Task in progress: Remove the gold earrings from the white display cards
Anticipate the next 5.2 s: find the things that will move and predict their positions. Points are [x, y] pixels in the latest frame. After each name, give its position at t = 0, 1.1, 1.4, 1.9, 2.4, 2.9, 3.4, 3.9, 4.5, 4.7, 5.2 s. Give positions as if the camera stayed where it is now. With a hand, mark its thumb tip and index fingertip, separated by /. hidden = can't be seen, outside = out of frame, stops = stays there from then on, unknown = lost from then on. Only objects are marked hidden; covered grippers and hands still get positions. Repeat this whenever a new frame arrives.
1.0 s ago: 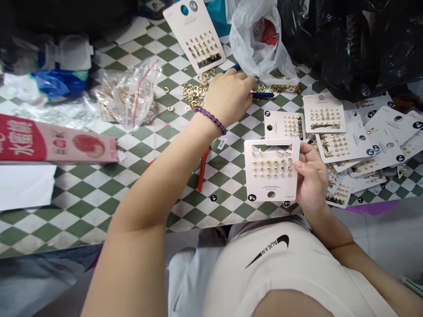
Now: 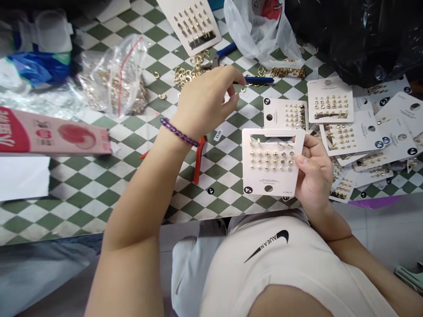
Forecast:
white display card with gold earrings: [272, 162] [271, 155] [270, 158] [267, 165] [266, 168] [267, 166] [267, 157] [257, 160] [256, 163] stops
small gold hoop earring: [243, 89] [264, 141] [262, 139] hidden hidden hidden hidden hidden hidden hidden hidden
left hand: [238, 99]/[241, 92] [259, 143]/[261, 146] [258, 140]/[260, 142] [254, 142]/[261, 143] [253, 143]/[259, 147] [263, 146]/[263, 143] [260, 143]/[253, 147] [246, 147]/[235, 159] stops
right hand: [296, 155]/[293, 140] [286, 167]/[293, 146] [284, 167]/[291, 146] [281, 168]/[284, 146] [284, 162]/[281, 143] [283, 162]/[283, 143] [271, 176]/[275, 151] [263, 187]/[257, 166] [277, 80]/[280, 80] [274, 79]/[276, 79] [273, 77]/[276, 78]

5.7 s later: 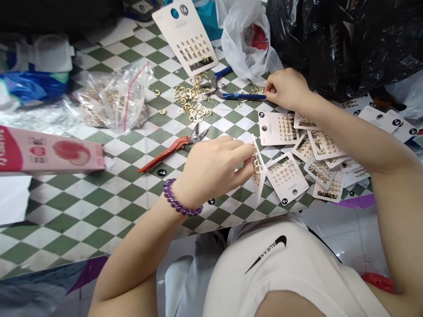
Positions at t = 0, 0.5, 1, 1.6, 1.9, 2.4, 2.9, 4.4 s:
white display card with gold earrings: [258, 169] [256, 169] [255, 167] [258, 178] [262, 183] [261, 187] [263, 183] [260, 182]
left hand: [245, 155]/[238, 168] [243, 154]/[233, 170] [243, 154]/[232, 170] [247, 171]/[240, 185] [251, 176]/[246, 187] [250, 178]/[242, 190] [252, 175]/[246, 189] [254, 174]/[245, 189]
right hand: [263, 95]/[269, 95] [272, 99]/[282, 103] [273, 98]/[275, 99] [267, 172]/[265, 174] [265, 179]/[264, 179] [264, 181]/[265, 182] [265, 182]/[267, 184] [266, 177]/[266, 178]

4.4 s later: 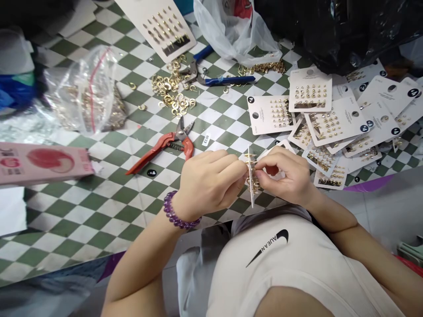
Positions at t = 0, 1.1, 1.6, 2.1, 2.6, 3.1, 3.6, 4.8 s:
white display card with gold earrings: [251, 176] [256, 176] [259, 174] [260, 172] [260, 170] [256, 152] [257, 151] [254, 158]
left hand: [243, 168]/[235, 184] [250, 168]/[248, 172] [252, 169]/[252, 173] [252, 167]/[254, 172] [253, 165]/[251, 169] [238, 130]/[240, 131] [226, 86]/[223, 86] [253, 158]/[241, 162]
right hand: [257, 170]/[257, 172] [257, 172]/[257, 172] [258, 171]/[262, 172] [258, 168]/[259, 170] [261, 169]/[257, 165] [269, 163]/[275, 169] [276, 155]/[281, 161] [260, 182]/[266, 180]

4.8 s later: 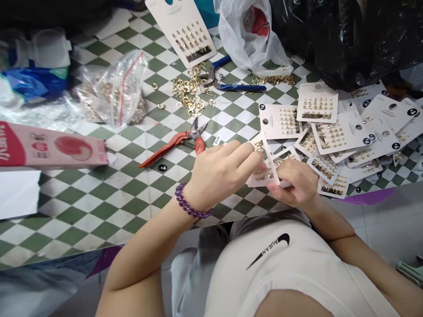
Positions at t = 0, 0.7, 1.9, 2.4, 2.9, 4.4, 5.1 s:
white display card with gold earrings: [264, 160] [263, 156] [240, 159] [238, 165] [237, 167] [237, 166] [244, 164]
small gold hoop earring: hidden [266, 167] [239, 167] [233, 174] hidden hidden [241, 168]
left hand: [263, 160]/[251, 164] [261, 160]/[244, 162] [235, 162]/[234, 168] [232, 167]/[231, 173] [231, 168]/[228, 173] [232, 171]/[229, 178] [234, 168]/[234, 180]
right hand: [269, 183]/[274, 182] [271, 175]/[275, 180] [242, 187]/[252, 183] [234, 202]/[244, 187] [279, 82]/[275, 85] [258, 143]/[258, 149] [249, 168]/[248, 174]

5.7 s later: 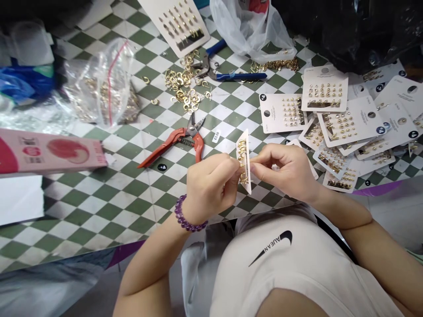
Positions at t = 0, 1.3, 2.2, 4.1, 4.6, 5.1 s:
white display card with gold earrings: [244, 162] [245, 171] [247, 171] [249, 171] stops
white plastic bag with red contents: [250, 23] [250, 23] [250, 23] hidden hidden outside
left hand: [235, 166]/[235, 181] [240, 171]/[235, 188] [239, 172]/[238, 183] [247, 174]/[243, 184] stops
right hand: [247, 168]/[250, 173] [249, 173]/[250, 175] [258, 161]/[264, 163] unknown

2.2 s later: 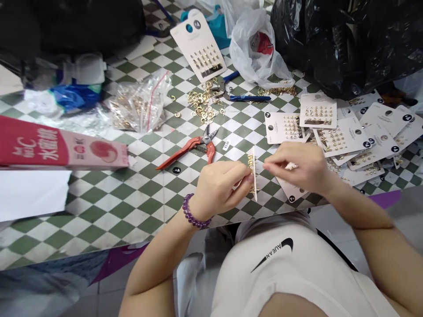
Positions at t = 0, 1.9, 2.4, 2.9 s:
white plastic bag with red contents: [256, 48] hidden hidden [254, 31]

